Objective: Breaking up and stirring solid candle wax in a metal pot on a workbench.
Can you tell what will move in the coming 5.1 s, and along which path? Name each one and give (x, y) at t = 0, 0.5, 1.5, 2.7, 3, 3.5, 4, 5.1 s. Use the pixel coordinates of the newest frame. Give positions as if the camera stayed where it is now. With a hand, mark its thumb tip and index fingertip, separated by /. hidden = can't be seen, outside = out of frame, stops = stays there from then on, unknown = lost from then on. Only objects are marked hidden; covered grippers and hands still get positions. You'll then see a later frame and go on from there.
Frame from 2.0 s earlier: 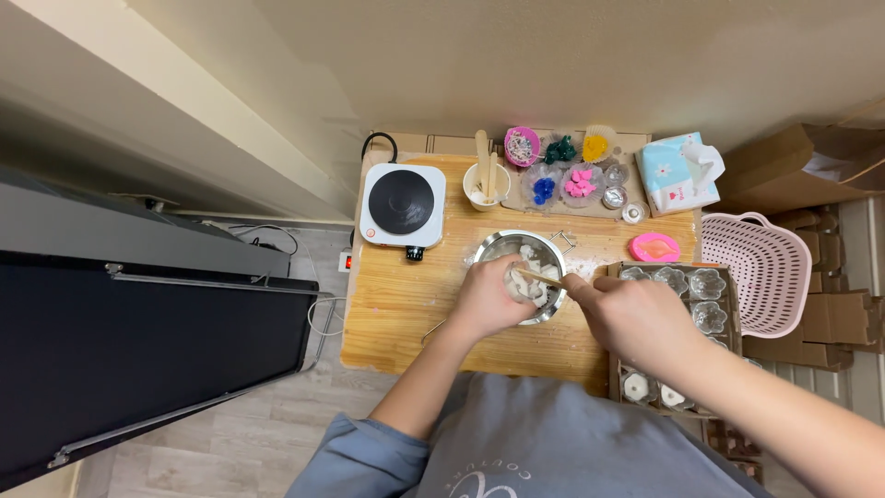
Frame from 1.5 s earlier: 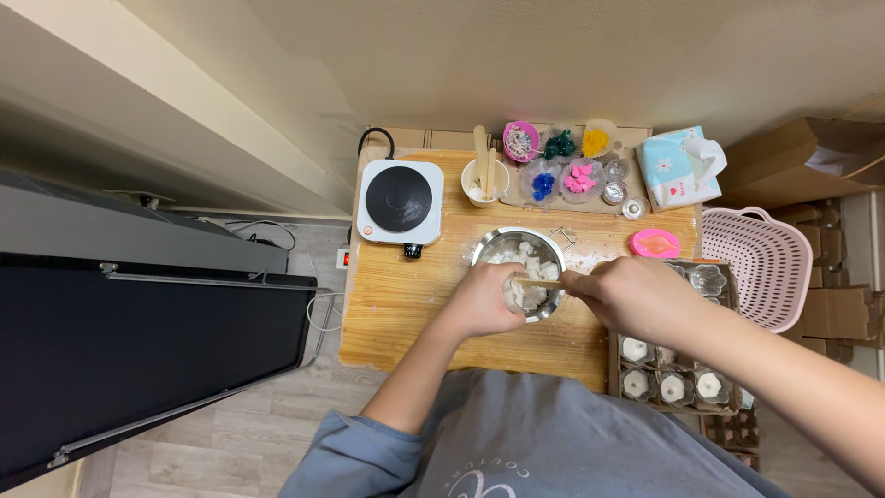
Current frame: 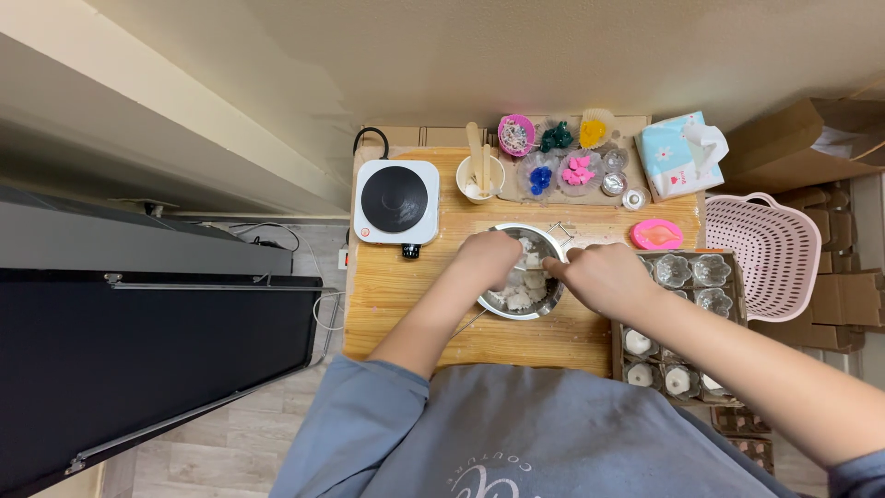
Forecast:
flat wooden stick: (532, 268) (538, 264) (527, 273) (532, 272) (530, 284) (531, 298) stops
small glass candle cup: (519, 259) (511, 256) (505, 273) (504, 267) (509, 277) (515, 290) stops
left hand: (494, 280)/(506, 266) (503, 278)/(524, 241) (500, 289)/(508, 257) (519, 285)/(517, 250) (519, 290)/(521, 262) (514, 303)/(528, 280) (524, 302)/(531, 278) (504, 312)/(519, 295)
right hand: (571, 278)/(553, 264) (581, 278)/(569, 262) (576, 285)/(554, 265) (559, 283)/(566, 275) (573, 301)/(560, 279) (555, 307)/(553, 291) (548, 303)/(549, 295) (546, 301)/(540, 293)

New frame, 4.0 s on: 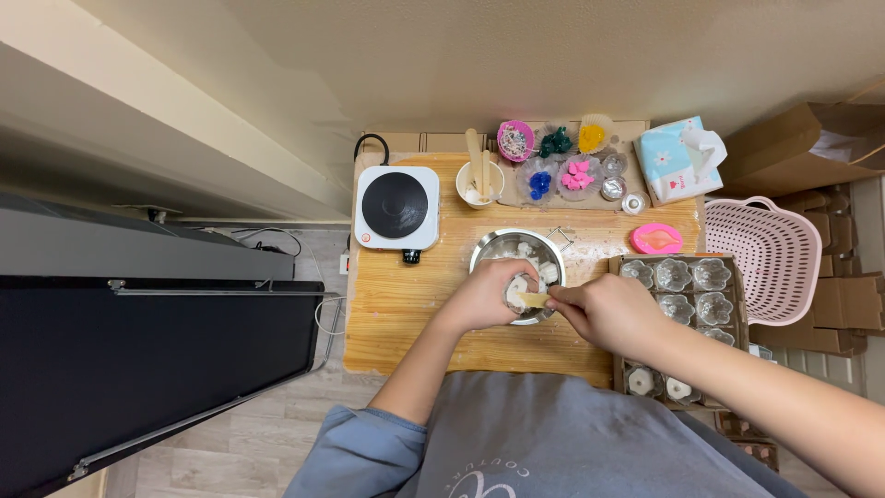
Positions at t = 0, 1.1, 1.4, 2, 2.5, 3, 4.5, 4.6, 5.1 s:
flat wooden stick: (535, 299) (534, 302) (534, 299) (547, 286) (552, 285) (546, 290) (535, 303) (537, 299) (553, 304)
small glass candle cup: (520, 292) (515, 290) (514, 286) (507, 274) (507, 271) (518, 280) (521, 294) (523, 293) (531, 296)
left hand: (527, 308)/(535, 284) (507, 317)/(522, 301) (509, 315)/(516, 300) (496, 287)/(500, 266) (525, 293)/(528, 251) (526, 290)/(530, 261) (530, 309)/(530, 285) (533, 303)/(534, 283) (517, 299)/(540, 280)
right hand: (552, 308)/(552, 300) (550, 306)/(543, 298) (548, 303)/(538, 303) (562, 302)/(556, 298) (581, 302)/(578, 292) (595, 316)/(574, 287) (557, 314)/(551, 307) (563, 312)/(553, 299) (596, 318)/(578, 307)

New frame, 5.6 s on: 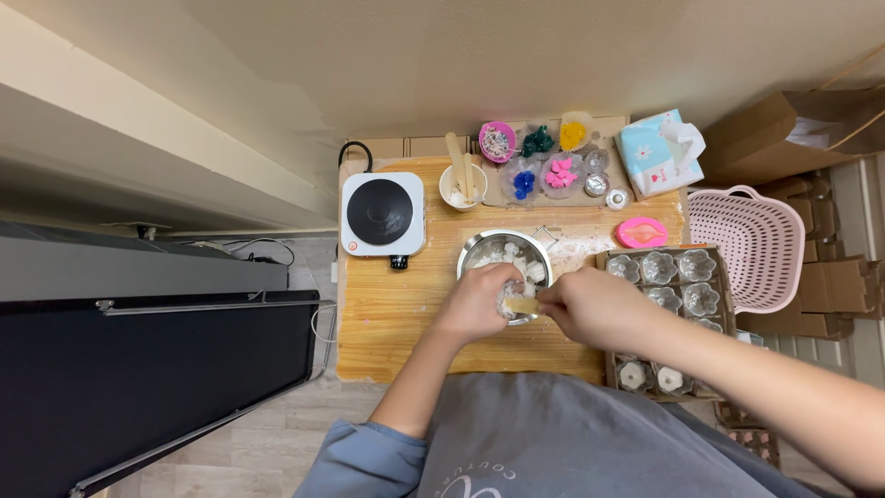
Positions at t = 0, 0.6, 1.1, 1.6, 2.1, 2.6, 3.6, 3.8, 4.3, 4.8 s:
flat wooden stick: (521, 304) (522, 306) (515, 305) (518, 305) (523, 305) (542, 313) (551, 284) (524, 291) stops
small glass candle cup: (513, 299) (504, 297) (501, 296) (505, 295) (504, 294) (497, 285) (493, 280) (495, 282) stops
left hand: (512, 304)/(518, 283) (508, 306)/(513, 282) (511, 311)/(512, 291) (514, 315)/(513, 290) (494, 306)/(496, 295) (489, 292)/(491, 281) (485, 294)/(497, 260) (486, 296)/(499, 265) (488, 300)/(497, 269) (490, 302)/(494, 273)
right hand: (545, 314)/(538, 308) (536, 310)/(533, 305) (534, 312)/(529, 305) (533, 308)/(524, 301) (538, 305)/(529, 311) (542, 306)/(530, 315) (570, 295)/(567, 284) (552, 303)/(548, 288) (550, 303)/(541, 286) (553, 307)/(538, 284)

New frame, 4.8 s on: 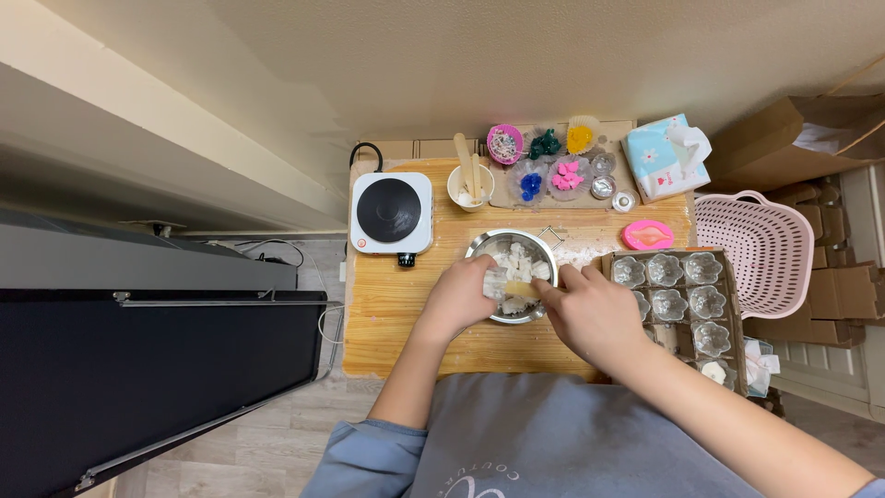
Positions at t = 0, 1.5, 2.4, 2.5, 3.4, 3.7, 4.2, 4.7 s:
left hand: (490, 299)/(494, 270) (513, 308)/(511, 288) (507, 291)/(499, 258) (492, 286)/(503, 249) (482, 245)/(494, 254) (496, 245)/(500, 261) (506, 256)/(511, 271) (499, 249)/(508, 263)
right hand: (552, 304)/(537, 281) (548, 314)/(548, 310) (551, 297)/(571, 298) (554, 299)/(568, 300) (540, 291)/(557, 308) (556, 302)/(556, 302) (538, 302)/(546, 312) (525, 295)/(541, 313)

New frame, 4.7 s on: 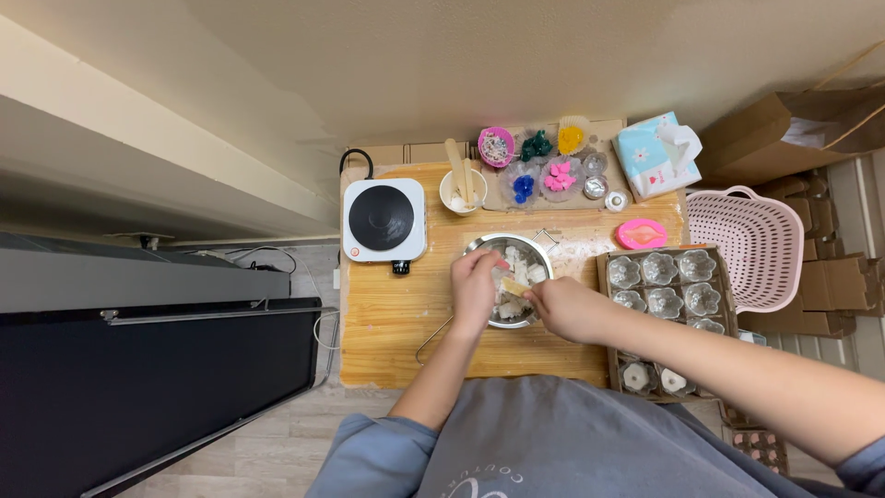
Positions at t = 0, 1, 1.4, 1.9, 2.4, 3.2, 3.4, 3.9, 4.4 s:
flat wooden stick: (514, 288) (519, 276) (517, 288) (510, 287) (521, 279) (529, 289) (539, 282) (538, 280) (531, 275)
small glass candle cup: (499, 284) (492, 276) (496, 287) (490, 284) (501, 275) (511, 267) (512, 260) (486, 258) (484, 256)
left hand: (495, 251)/(505, 265) (480, 248)/(495, 255) (489, 262)/(500, 269) (479, 256)/(494, 264) (495, 250)/(508, 259) (514, 257)/(506, 259) (514, 258)/(502, 257) (496, 247)/(492, 252) (466, 232)/(488, 244)
right hand: (522, 296)/(539, 314) (539, 284)/(533, 274) (536, 289)/(531, 283) (533, 290)/(524, 281) (538, 281)/(532, 273) (544, 290)/(536, 281) (552, 288)/(549, 279) (557, 291)/(561, 281) (562, 290)/(560, 278)

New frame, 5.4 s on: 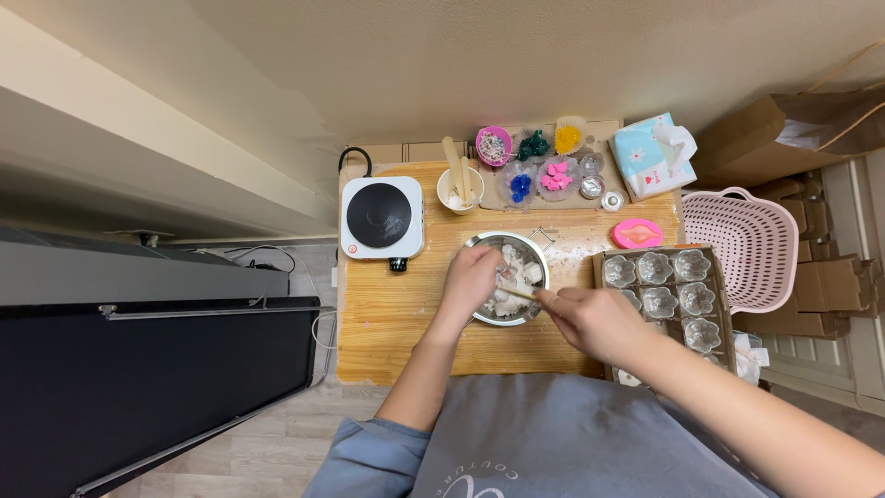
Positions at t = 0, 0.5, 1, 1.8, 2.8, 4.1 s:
flat wooden stick: (517, 293) (518, 295) (525, 292) (505, 270) (505, 276) (515, 284)
small glass candle cup: (499, 273) (497, 270) (475, 266) (489, 260) (485, 265) (482, 268)
left hand: (498, 254)/(504, 270) (500, 253)/(498, 270) (468, 240)/(482, 246) (491, 236)/(501, 254) (484, 247)/(482, 257) (481, 243)/(479, 261)
right hand: (551, 316)/(539, 297) (560, 308)/(541, 294) (557, 304)/(547, 290) (550, 288)/(529, 268) (551, 287)/(531, 272) (550, 291)/(544, 283)

